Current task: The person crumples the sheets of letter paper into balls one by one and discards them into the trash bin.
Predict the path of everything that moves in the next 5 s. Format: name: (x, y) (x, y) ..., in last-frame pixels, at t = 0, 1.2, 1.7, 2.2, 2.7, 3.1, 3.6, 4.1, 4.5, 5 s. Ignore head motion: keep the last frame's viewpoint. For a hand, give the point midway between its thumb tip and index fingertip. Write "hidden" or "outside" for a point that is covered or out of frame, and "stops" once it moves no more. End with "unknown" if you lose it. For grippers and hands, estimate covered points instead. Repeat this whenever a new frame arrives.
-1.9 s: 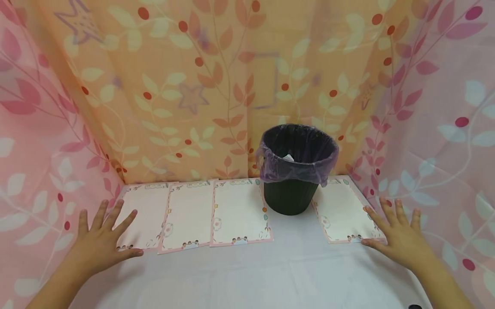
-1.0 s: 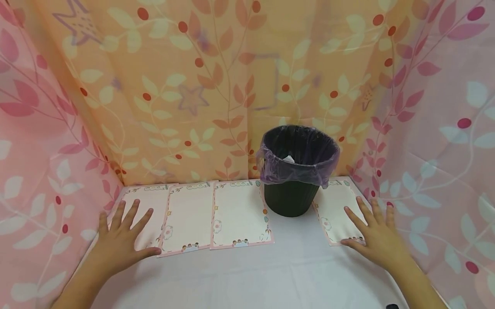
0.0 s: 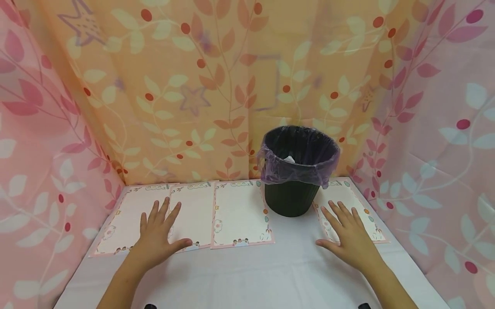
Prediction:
pink-bordered letter paper sheet: (242, 214) (242, 214) (242, 214) (237, 217) (235, 224) (235, 224) (235, 223) (233, 224) (232, 230) (232, 231)
pink-bordered letter paper sheet: (193, 215) (193, 215) (193, 215) (193, 215) (193, 215) (193, 215) (193, 215) (193, 215) (174, 218) (168, 219)
left hand: (184, 223) (218, 224) (221, 228) (216, 236) (211, 242) (211, 241) (211, 241) (210, 236) (206, 213) (207, 212)
right hand: (320, 227) (268, 218) (257, 211) (249, 208) (244, 202) (244, 200) (242, 204) stops

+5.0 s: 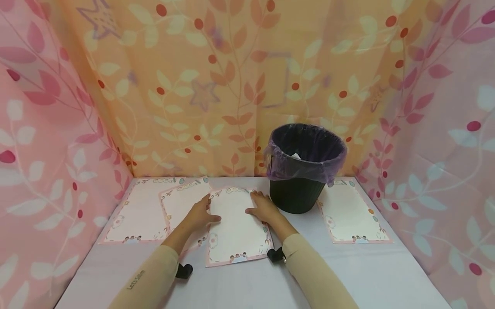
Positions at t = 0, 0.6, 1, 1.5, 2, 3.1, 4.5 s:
pink-bordered letter paper sheet: (237, 226) (232, 220) (229, 217) (219, 206) (232, 207) (244, 209) (247, 217)
left hand: (213, 206) (206, 202) (200, 200) (187, 195) (192, 196) (231, 216) (233, 222)
right hand: (247, 202) (241, 198) (246, 188) (251, 204) (265, 211) (262, 204) (246, 230)

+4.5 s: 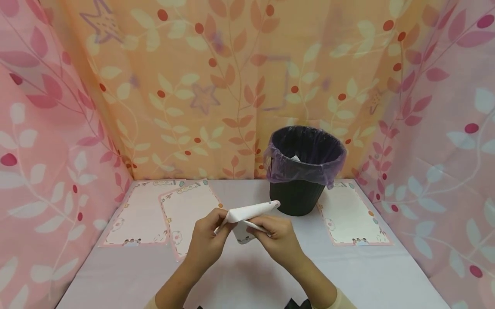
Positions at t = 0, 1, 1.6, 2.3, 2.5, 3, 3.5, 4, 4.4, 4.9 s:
pink-bordered letter paper sheet: (247, 219) (251, 231) (240, 235) (252, 240) (241, 241) (237, 248) (250, 235) (250, 239) (236, 234) (247, 231)
left hand: (233, 224) (250, 232) (237, 224) (249, 227) (238, 223) (238, 228) (241, 226) (247, 228) (231, 220) (243, 225)
right hand: (246, 231) (257, 223) (250, 231) (257, 226) (248, 228) (252, 236) (259, 223) (252, 228) (242, 238) (248, 236)

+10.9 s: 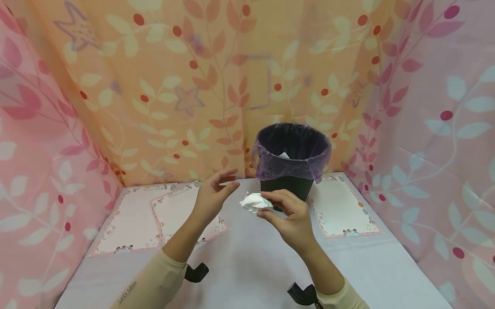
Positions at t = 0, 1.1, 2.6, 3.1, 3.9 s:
pink-bordered letter paper sheet: (255, 203) (273, 190) (302, 155) (305, 127) (301, 106)
left hand: (237, 178) (267, 141) stops
right hand: (259, 207) (277, 195) (308, 156) (309, 122) (302, 103)

